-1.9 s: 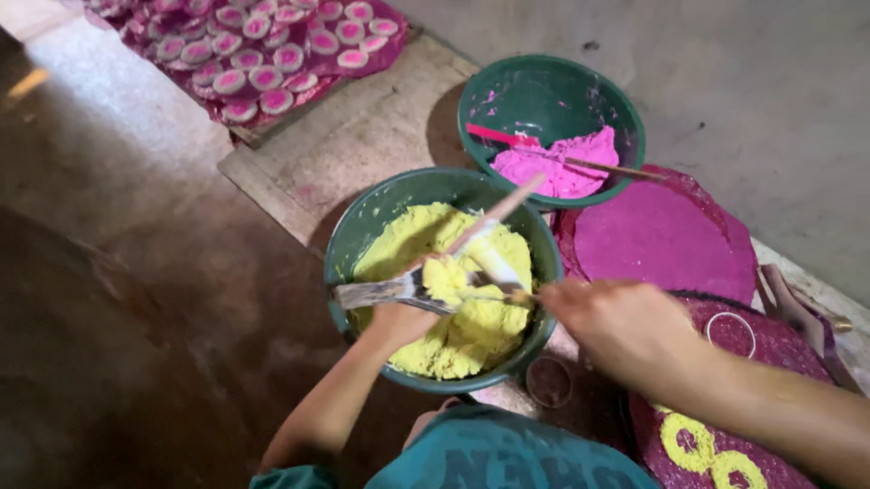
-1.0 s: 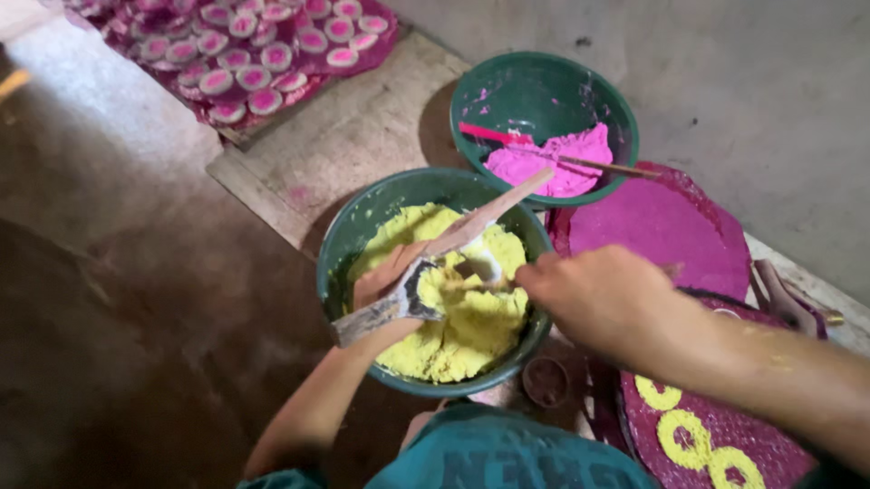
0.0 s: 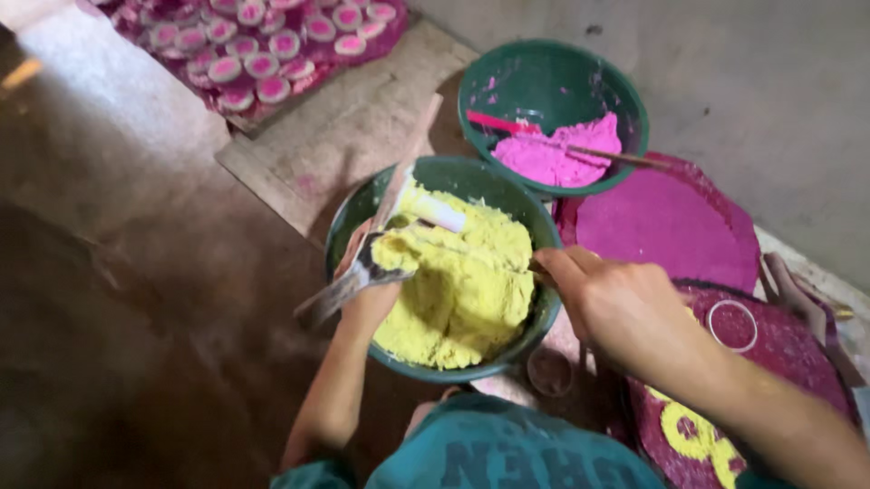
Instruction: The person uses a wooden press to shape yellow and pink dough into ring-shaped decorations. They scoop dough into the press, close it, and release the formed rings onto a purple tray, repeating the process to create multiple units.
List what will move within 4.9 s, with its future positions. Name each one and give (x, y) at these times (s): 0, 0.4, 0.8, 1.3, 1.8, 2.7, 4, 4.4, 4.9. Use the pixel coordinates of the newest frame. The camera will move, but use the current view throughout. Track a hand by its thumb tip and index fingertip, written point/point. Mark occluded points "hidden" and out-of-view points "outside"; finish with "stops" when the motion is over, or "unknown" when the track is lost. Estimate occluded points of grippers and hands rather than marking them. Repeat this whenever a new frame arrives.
wooden dough press with brass nozzle: (378, 244) (387, 229) (394, 213) (586, 297) outside outside outside outside outside
wooden-handled knife with yellow dough: (492, 264) (460, 300) (465, 280) (447, 273) stops
round black tray with purple liner: (748, 380) (748, 380) (748, 380) (748, 380) (748, 380) (708, 409) (719, 428) (760, 411) (762, 411)
thin white guide ring: (731, 326) (731, 326) (731, 326) (731, 326) (731, 326) (731, 326) (731, 326) (731, 326) (707, 390)
left hand: (423, 259)/(397, 222) (426, 246)/(400, 201) (423, 224)/(364, 182) (526, 360)/(554, 341) outside/(668, 459) (676, 298)/(684, 293) (616, 376)/(618, 364) (665, 376)/(657, 329) (686, 415)/(712, 352)
right hand: (548, 287)/(539, 262) (491, 317)/(478, 291) (490, 305)/(482, 281) (681, 264)/(608, 206) outside outside outside outside outside

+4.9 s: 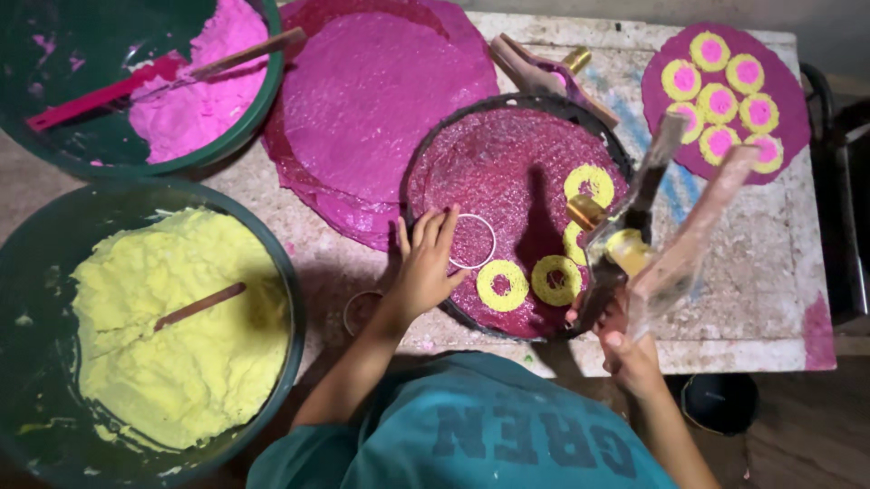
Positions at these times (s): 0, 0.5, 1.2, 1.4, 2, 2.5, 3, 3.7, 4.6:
wooden dough press with brass nozzle: (639, 253) (518, 271) (495, 232) (499, 216) (501, 227) (663, 207) (718, 240) (590, 260) (554, 210)
thin white guide ring: (469, 240) (461, 252) (461, 252) (461, 252) (461, 252) (470, 246) (518, 222) (529, 238) (529, 238)
left hand: (468, 275)/(449, 208) (408, 181)/(457, 153) (382, 168)/(402, 167) (389, 142)/(407, 147) (405, 163)/(418, 168) (474, 284)/(471, 208) (513, 258)/(516, 183) (517, 164)/(576, 150) (466, 129)/(487, 153)
right hand: (612, 339)/(605, 284) (587, 284)/(546, 313) (537, 240)/(555, 289) (535, 229)/(540, 235) (543, 238)/(554, 268) (708, 263)/(639, 248) (756, 307)/(673, 273) (642, 286)/(607, 320) (591, 225)/(593, 224)

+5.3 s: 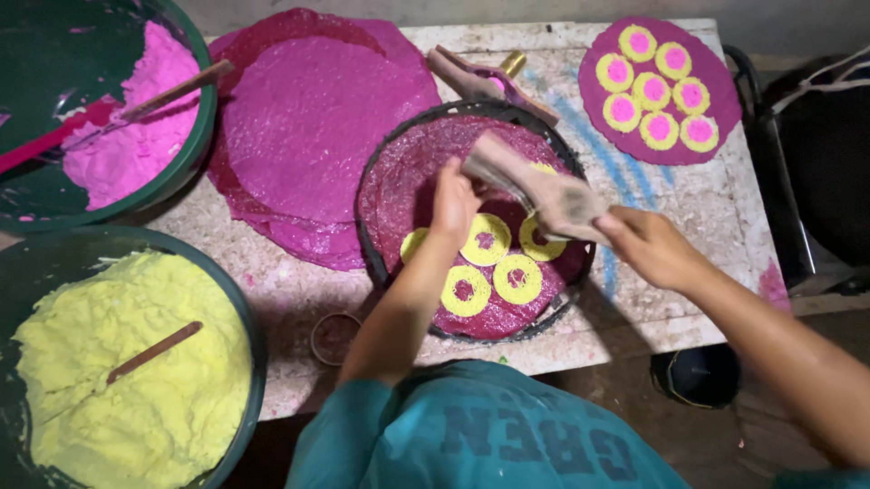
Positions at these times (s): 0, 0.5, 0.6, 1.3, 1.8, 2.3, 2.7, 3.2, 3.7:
wooden dough press with brass nozzle: (555, 204) (649, 247) (656, 251) (660, 265) (658, 268) (653, 264) stops
left hand: (463, 161)/(486, 169) (497, 245)/(511, 240) (495, 252)/(511, 220) (495, 262)/(517, 229) (493, 260)/(513, 241) (491, 248)/(513, 221) (495, 274)/(502, 215) (495, 262)/(511, 234) (496, 258)/(491, 190)
right hand: (604, 220)/(612, 244) (688, 290)/(627, 303) (694, 298)/(633, 301) (692, 306)/(631, 303) (691, 307)/(631, 301) (686, 308)/(628, 305) (676, 303)/(619, 303) stops

